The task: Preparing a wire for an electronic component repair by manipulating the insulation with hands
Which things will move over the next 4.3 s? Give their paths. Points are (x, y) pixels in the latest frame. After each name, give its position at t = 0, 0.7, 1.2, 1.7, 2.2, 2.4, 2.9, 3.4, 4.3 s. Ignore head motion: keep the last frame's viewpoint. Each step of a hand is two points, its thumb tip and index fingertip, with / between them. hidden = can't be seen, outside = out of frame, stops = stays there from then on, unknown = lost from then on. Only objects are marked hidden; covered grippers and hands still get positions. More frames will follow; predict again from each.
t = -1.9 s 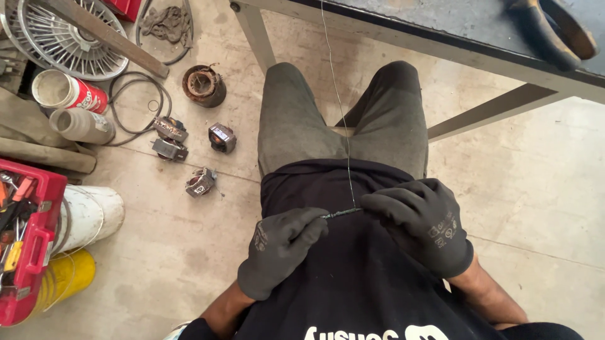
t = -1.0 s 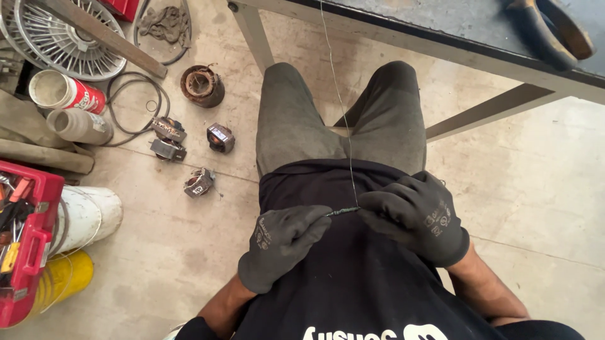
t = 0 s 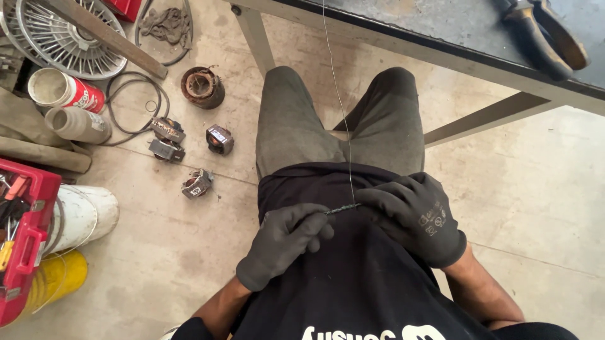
thin green wire with coiled end: (343, 208) (343, 204) (341, 203) (341, 197) (339, 196) (340, 196) (341, 195) (340, 191) (340, 187)
left hand: (324, 217)/(330, 211) (320, 211)/(324, 196) (316, 203)/(325, 213) (320, 207)/(316, 198) (311, 198)/(325, 212) (314, 198)/(326, 211) (321, 212)/(324, 196) (317, 195)/(318, 186) (319, 200)/(319, 187)
right hand: (369, 213)/(357, 190) (366, 214)/(354, 188) (366, 211)/(356, 187) (366, 203)/(356, 181) (365, 204)/(353, 182) (365, 203)/(355, 181) (365, 203)/(358, 177) (362, 203)/(358, 176) (363, 195)/(360, 173)

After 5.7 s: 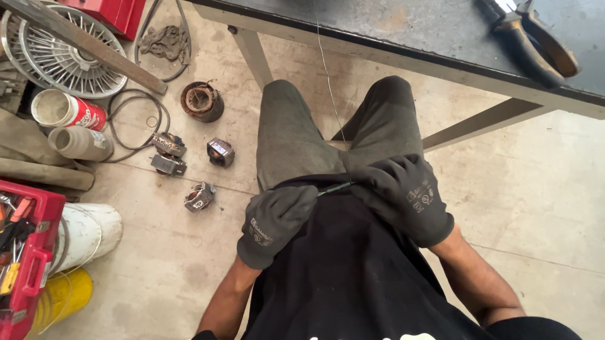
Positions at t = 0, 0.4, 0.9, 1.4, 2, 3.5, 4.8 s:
thin green wire with coiled end: (337, 188) (338, 186) (339, 181) (338, 178) (339, 178) (343, 175) (349, 163)
left hand: (308, 201)/(310, 192) (309, 184)/(319, 188) (318, 190)/(320, 179) (315, 186)/(318, 185) (318, 186)/(322, 185) (322, 175)/(324, 183) (334, 169)/(334, 167)
right hand: (360, 194)/(358, 173) (357, 195)/(355, 174) (362, 188)/(358, 168) (366, 189)/(357, 164) (361, 183)/(356, 162) (358, 177)/(363, 172) (371, 171)/(370, 157)

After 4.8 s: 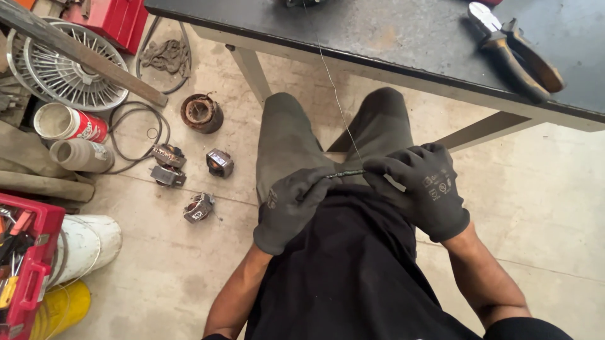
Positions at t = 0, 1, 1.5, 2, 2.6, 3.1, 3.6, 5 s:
thin green wire with coiled end: (348, 173) (339, 179) (337, 181) (338, 177) (336, 174) (336, 173) (340, 175) (352, 168)
left hand: (333, 179)/(334, 176) (325, 188)/(313, 205) (314, 194)/(322, 192) (318, 189)/(324, 184) (325, 183)/(302, 201) (325, 179)/(304, 201) (331, 183)/(307, 206) (326, 169)/(333, 177)
right hand: (369, 180)/(369, 167) (358, 178)/(356, 167) (356, 177)/(353, 169) (354, 176)/(352, 163) (351, 173)/(353, 168) (346, 172)/(347, 168) (368, 177)/(356, 160) (388, 164)/(368, 148)

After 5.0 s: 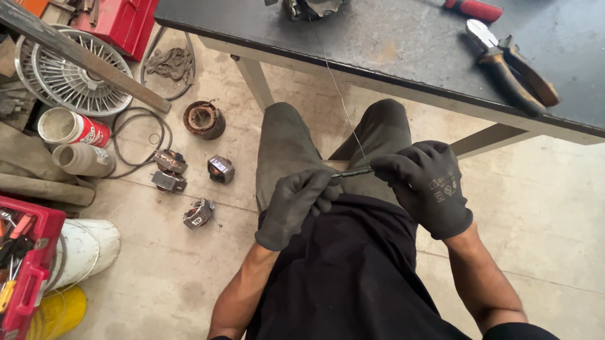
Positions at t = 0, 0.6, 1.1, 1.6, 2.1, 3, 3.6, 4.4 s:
thin green wire with coiled end: (354, 173) (346, 171) (339, 176) (339, 174) (338, 172) (337, 170) stops
left hand: (327, 174)/(334, 181) (328, 180)/(329, 178) (320, 187)/(323, 187) (324, 185)/(326, 186) (331, 175)/(312, 195) (320, 174)/(322, 180) (308, 177)/(314, 189) (310, 177)/(329, 186)
right hand: (390, 170)/(370, 154) (382, 175)/(366, 158) (380, 170)/(357, 161) (373, 167)/(354, 161) (376, 161)/(353, 156) (373, 160)/(351, 155) (373, 157)/(354, 156) (359, 163)/(356, 147)

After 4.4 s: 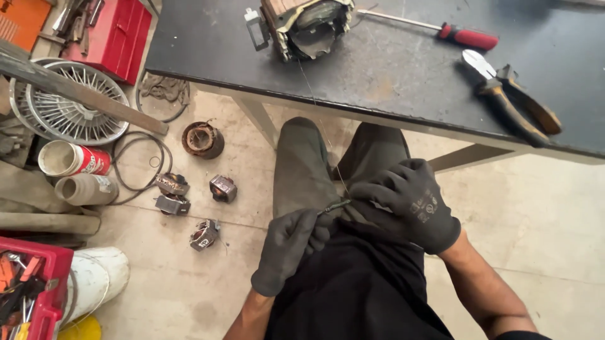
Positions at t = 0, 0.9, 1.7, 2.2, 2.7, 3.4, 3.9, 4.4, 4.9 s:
thin green wire with coiled end: (336, 205) (322, 208) (341, 203) (333, 198) (332, 199) (340, 196) (339, 196) stops
left hand: (311, 215)/(330, 219) (305, 227)/(316, 226) (334, 210)/(319, 224) (316, 206)/(319, 198) (305, 201)/(315, 209) (316, 201)/(325, 206) (318, 201)/(327, 206) (319, 207)/(325, 203) (324, 208)/(322, 198)
right hand: (358, 205)/(355, 190) (350, 212)/(336, 186) (359, 203)/(351, 187) (351, 198)/(347, 184) (357, 197)/(343, 182) (363, 197)/(351, 182) (351, 201)/(352, 186) (355, 198)/(353, 184) (354, 199)/(343, 182)

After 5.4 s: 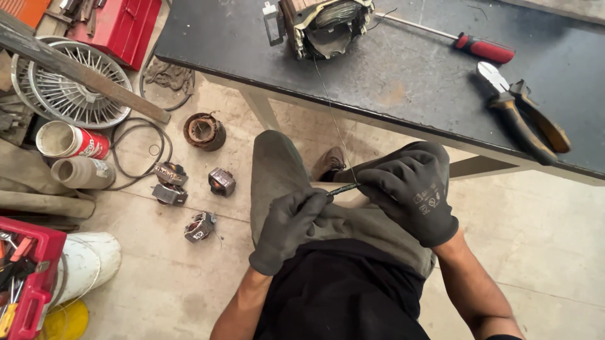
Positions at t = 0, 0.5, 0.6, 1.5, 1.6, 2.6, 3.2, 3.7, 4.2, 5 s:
thin green wire with coiled end: (343, 189) (340, 188) (339, 187) (336, 184) (335, 183) (330, 183) (327, 180) (329, 175) stops
left hand: (320, 200)/(328, 201) (331, 191)/(309, 212) (323, 190)/(312, 205) (316, 193)/(320, 187) (322, 189)/(306, 204) (309, 194)/(314, 195) (300, 186)/(307, 200) (305, 184)/(310, 181) (307, 188)/(306, 182) (307, 181)/(309, 178)
right hand: (364, 190)/(357, 173) (363, 190)/(354, 169) (361, 188)/(351, 169) (357, 183)/(352, 173) (358, 184)/(350, 171) (361, 184)/(346, 164) (361, 177)/(348, 165) (362, 177)/(350, 161) (362, 168)/(347, 164) (361, 169)/(347, 160)

